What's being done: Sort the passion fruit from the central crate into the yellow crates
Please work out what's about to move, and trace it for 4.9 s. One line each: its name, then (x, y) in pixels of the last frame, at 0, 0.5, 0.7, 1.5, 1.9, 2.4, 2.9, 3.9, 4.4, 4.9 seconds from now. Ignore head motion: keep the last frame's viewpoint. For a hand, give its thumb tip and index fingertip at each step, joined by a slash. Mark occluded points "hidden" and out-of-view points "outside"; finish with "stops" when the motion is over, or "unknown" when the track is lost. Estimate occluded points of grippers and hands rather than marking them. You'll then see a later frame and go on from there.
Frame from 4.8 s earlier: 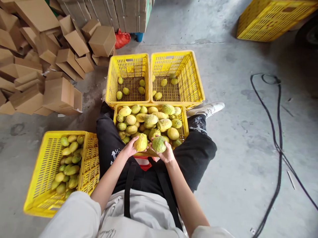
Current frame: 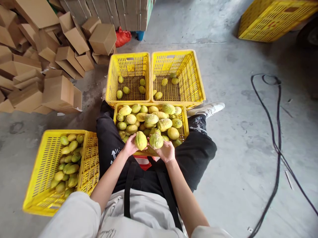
yellow passion fruit: (141, 140) (136, 139) (137, 139) (136, 138) (138, 139) (138, 139) (138, 139) (140, 95) stops
green passion fruit: (156, 141) (158, 142) (157, 142) (159, 144) (158, 142) (159, 144) (158, 142) (160, 76) stops
left hand: (136, 134)/(141, 135) (133, 133)/(140, 134) (134, 133)/(141, 135) (132, 132)/(139, 133) (132, 132)/(141, 131) (135, 133)/(142, 134) (134, 133)/(141, 133) (101, 98)/(117, 92) (142, 134)/(143, 130) (143, 149)/(147, 139)
right hand: (164, 140)/(159, 134) (163, 140)/(156, 134) (160, 140)/(156, 134) (164, 139)/(158, 136) (165, 139)/(158, 134) (165, 139)/(160, 136) (165, 138)/(159, 135) (197, 112)/(191, 105) (159, 134)/(160, 135) (149, 152)/(149, 143)

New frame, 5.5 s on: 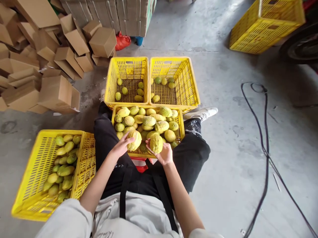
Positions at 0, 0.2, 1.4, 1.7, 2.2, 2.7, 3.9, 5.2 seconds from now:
left hand: (135, 138)/(137, 133) (127, 134)/(133, 133) (127, 133)/(134, 131) (127, 132)/(134, 131) (128, 132)/(133, 133) (124, 131)/(131, 130) (127, 133)/(135, 132) (128, 133)/(134, 131)

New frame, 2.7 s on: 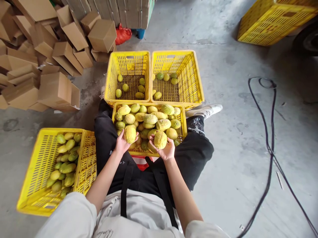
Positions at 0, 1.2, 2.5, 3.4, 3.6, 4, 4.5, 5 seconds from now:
left hand: (124, 130)/(131, 128) (127, 131)/(135, 130) (128, 131)/(135, 129) (133, 133)/(134, 131) (129, 130)/(135, 130) (126, 130)/(133, 128) (130, 132)/(134, 131) (128, 131)/(134, 128)

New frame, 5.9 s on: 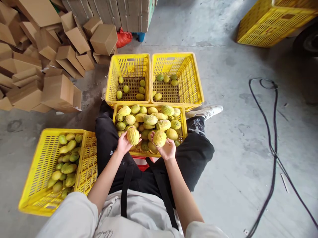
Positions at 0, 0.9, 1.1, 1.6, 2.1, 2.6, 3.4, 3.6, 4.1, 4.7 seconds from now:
large bumpy yellow passion fruit: (160, 138) (160, 138) (161, 138) (159, 139) (158, 139) (157, 139) (156, 140) (158, 139) (164, 143) (159, 141)
left hand: (127, 131)/(132, 127) (129, 132)/(135, 133) (130, 132)/(137, 132) (131, 132)/(134, 133) (129, 132)/(135, 129) (128, 132)/(131, 131) (126, 130)/(135, 131) stops
right hand: (168, 137)/(160, 131) (166, 137)/(158, 132) (167, 137)/(160, 132) (163, 137)/(161, 132) (165, 137)/(159, 133) (163, 137)/(157, 133) (161, 137)/(157, 133) (163, 136)/(157, 132) (169, 138)/(162, 131) (165, 136)/(159, 131)

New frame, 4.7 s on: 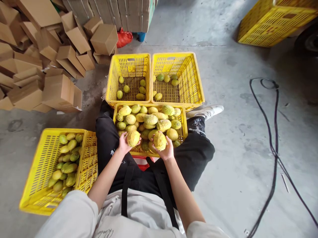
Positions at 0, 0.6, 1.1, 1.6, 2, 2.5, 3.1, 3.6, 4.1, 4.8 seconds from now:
left hand: (128, 132)/(135, 130) (129, 130)/(134, 130) (128, 131)/(134, 130) (129, 131)/(134, 129) (131, 131)/(135, 130) (133, 133)/(137, 130) (135, 134)/(138, 134) (130, 131)/(135, 130) stops

